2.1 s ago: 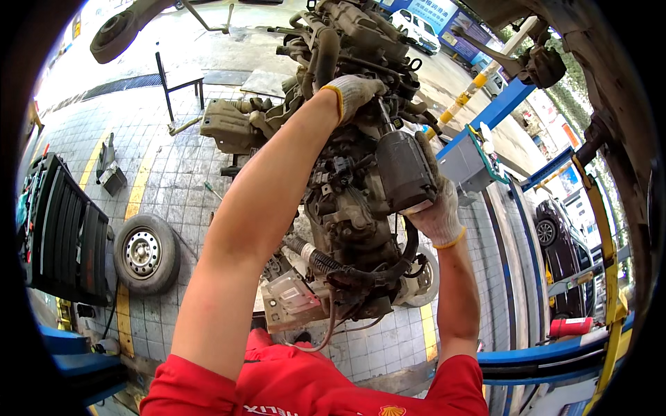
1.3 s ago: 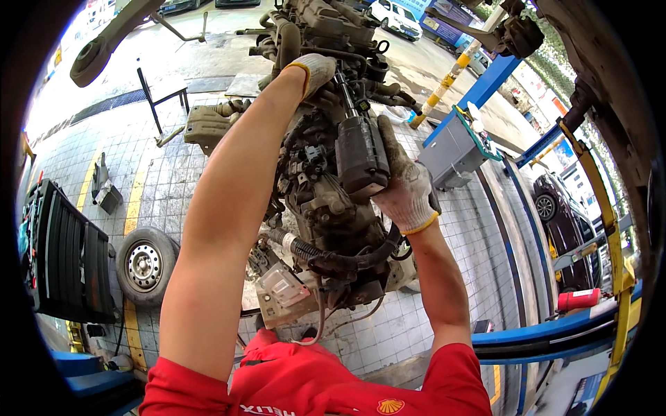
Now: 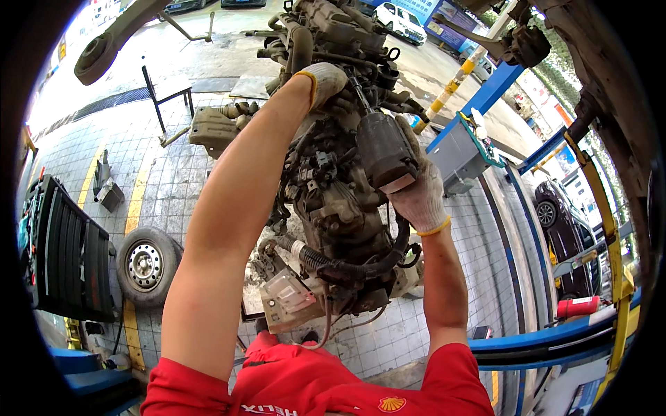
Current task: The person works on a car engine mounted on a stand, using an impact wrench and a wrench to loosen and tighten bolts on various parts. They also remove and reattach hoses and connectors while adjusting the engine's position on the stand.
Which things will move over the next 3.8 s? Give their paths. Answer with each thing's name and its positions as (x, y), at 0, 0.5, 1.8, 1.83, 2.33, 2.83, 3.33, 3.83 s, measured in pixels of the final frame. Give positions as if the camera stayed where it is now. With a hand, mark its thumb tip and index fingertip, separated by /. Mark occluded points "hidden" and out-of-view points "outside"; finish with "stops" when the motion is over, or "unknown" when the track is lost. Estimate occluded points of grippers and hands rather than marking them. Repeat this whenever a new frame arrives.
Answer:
black cordless impact wrench: (385, 148) (388, 147) (398, 151) (399, 151) (396, 145) (392, 154) (404, 240) (431, 330)
left hand: (343, 97)/(348, 103) (330, 90)/(335, 90) (350, 75)/(346, 85) (348, 74)/(344, 84) (345, 61)/(325, 71) (353, 66)/(333, 69) (357, 91)/(357, 102) (349, 94)/(337, 96)
right hand: (374, 170)/(399, 120) (383, 170)/(399, 131) (388, 181)/(396, 156) (388, 181)/(396, 156) (386, 184)/(398, 153) (388, 182)/(405, 129) (398, 257)/(433, 189) (456, 300)/(429, 300)

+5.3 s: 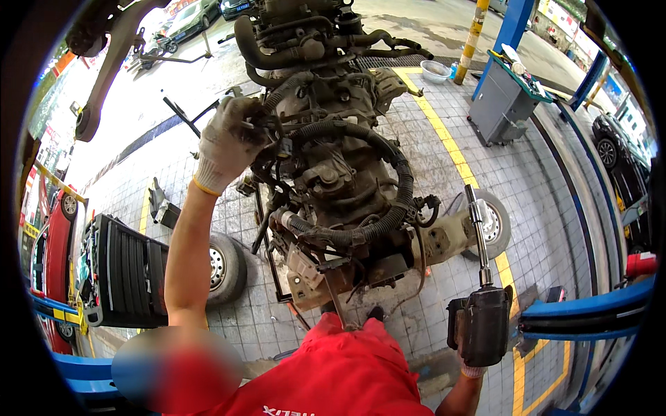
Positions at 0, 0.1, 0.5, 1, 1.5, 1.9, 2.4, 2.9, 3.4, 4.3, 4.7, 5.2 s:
black cordless impact wrench: (484, 317) (484, 318) (498, 333) (493, 326) (492, 329) (480, 326) (474, 317) (469, 315) (469, 319) (489, 322) (517, 304) (513, 299)
black corrugated wiring harness: (297, 129) (295, 131) (281, 140) (272, 141) (270, 132) (259, 126) (237, 123) (237, 123) (237, 123) (279, 133) (289, 139) (309, 130)
left hand: (264, 133)/(256, 105) (263, 130)/(250, 104) (228, 146)/(221, 136) (237, 157)/(237, 153) (238, 155)/(238, 154) (231, 160)/(234, 154) (196, 141)/(192, 134) (271, 96)/(265, 99) (287, 88)/(279, 75) (281, 100)/(270, 89) (315, 81)/(307, 81) (333, 55)/(327, 57)
right hand: (496, 320)/(487, 306) (496, 323)/(489, 308) (495, 342)/(491, 325) (480, 336)/(494, 319) (468, 334)/(488, 317) (462, 326)/(478, 313) (458, 312)/(469, 302) (462, 308)/(467, 303) (460, 317)/(466, 311) (474, 322)/(483, 312) (492, 309)/(498, 295) (492, 297)/(500, 286)

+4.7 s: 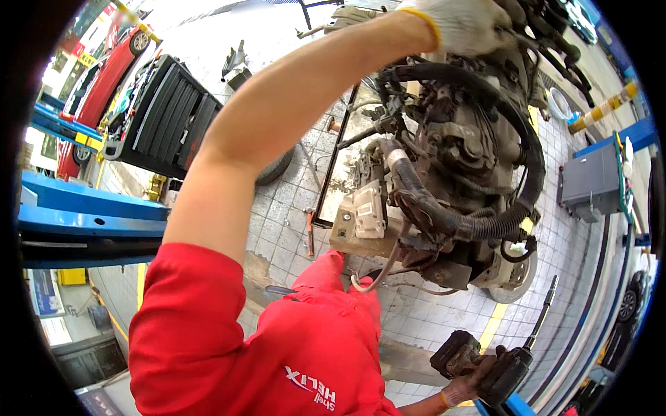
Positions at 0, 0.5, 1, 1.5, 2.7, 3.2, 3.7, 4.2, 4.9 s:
black cordless impact wrench: (503, 372) (504, 368) (490, 370) (481, 370) (477, 364) (475, 363) (475, 360) (473, 355) (515, 270)
black corrugated wiring harness: (447, 73) (472, 79) (473, 88) (466, 81) (465, 77) (461, 72) (454, 68) (442, 61) (449, 64)
left hand: (515, 43)/(499, 33) (541, 35)/(528, 29) (511, 64)/(503, 48) (507, 78)/(496, 48) (527, 57)/(513, 42) (523, 53)/(504, 45) (498, 32)/(505, 33) (476, 23)/(483, 23) (501, 37)/(492, 21)
right hand: (485, 359)/(498, 352) (497, 353)/(507, 348) (490, 359)/(497, 353) (481, 360)/(491, 354) (475, 355)/(484, 350) (473, 355)/(484, 352) (470, 353)/(482, 348) (460, 345)/(481, 343) (493, 274)/(511, 268)

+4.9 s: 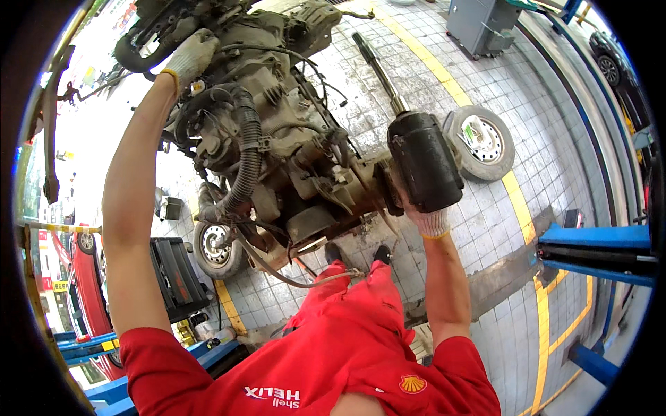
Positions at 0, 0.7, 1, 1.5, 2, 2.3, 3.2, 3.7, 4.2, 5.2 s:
black cordless impact wrench: (421, 158) (425, 146) (410, 121) (358, 78) (334, 116) (332, 131) (319, 112) (319, 112) hidden hidden
black corrugated wiring harness: (221, 92) (233, 90) (233, 92) (202, 121) (197, 127) (204, 124) (222, 109) (233, 104) (235, 102) (236, 96)
left hand: (216, 40)/(210, 35) (224, 42)/(220, 39) (227, 40)/(221, 37) (197, 61)/(199, 50) (191, 68)/(197, 56) (197, 62)/(200, 56) (224, 48)/(210, 41) (221, 48)/(205, 43) (222, 55)/(207, 55) (209, 45)/(196, 50)
right hand: (398, 184)/(404, 162) (392, 166)/(397, 142) (384, 147)/(389, 120) (344, 77)/(341, 85) (316, 96)/(317, 104) (311, 107)/(312, 116) (270, 25)/(280, 38) (241, 44)/(226, 39) (232, 41)/(224, 40) (256, 22)/(249, 18)

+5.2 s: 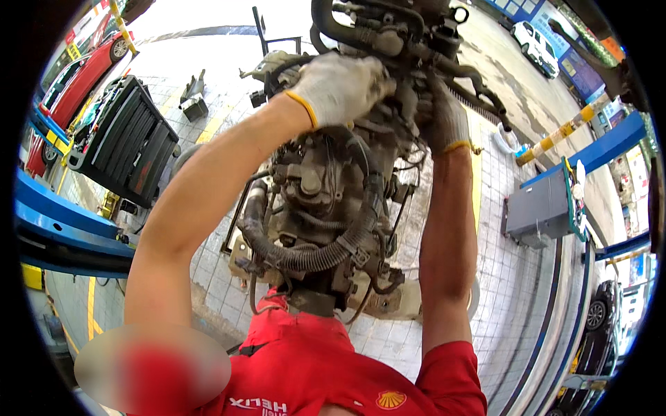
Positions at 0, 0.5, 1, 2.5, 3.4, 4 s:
black corrugated wiring harness: (349, 135) (313, 115) (258, 179) (362, 157) (383, 128) (404, 142)
left hand: (387, 87)/(369, 69) (203, 23)/(226, 34) (148, 135)/(167, 124) (229, 265)/(231, 264) (263, 278)/(265, 278) (258, 250)/(257, 251)
right hand: (421, 94)/(419, 82) (383, 144)/(384, 123) (352, 228)/(357, 195) (368, 229)/(397, 224) (364, 277)/(412, 252) (374, 267)/(420, 260)

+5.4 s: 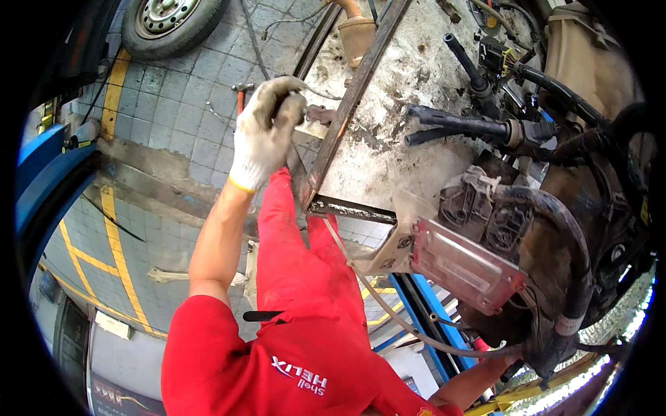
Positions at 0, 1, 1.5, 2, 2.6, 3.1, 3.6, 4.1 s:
black corrugated wiring harness: (609, 270) (612, 215) (610, 248) (628, 245) (596, 336) hidden hidden hidden
left hand: (296, 99)/(299, 89) (299, 106)/(298, 103) (266, 113)/(265, 110) (239, 140)/(238, 132) outside/(569, 411) (589, 304)/(613, 289) (586, 303)/(602, 287) (591, 300)/(600, 292)
right hand: (564, 331)/(570, 324) (571, 325)/(574, 320) (569, 328)/(571, 322) (561, 326)/(562, 320) (538, 357)/(579, 342) (570, 295)/(592, 288) (543, 276)/(564, 249) (531, 271)/(538, 246)

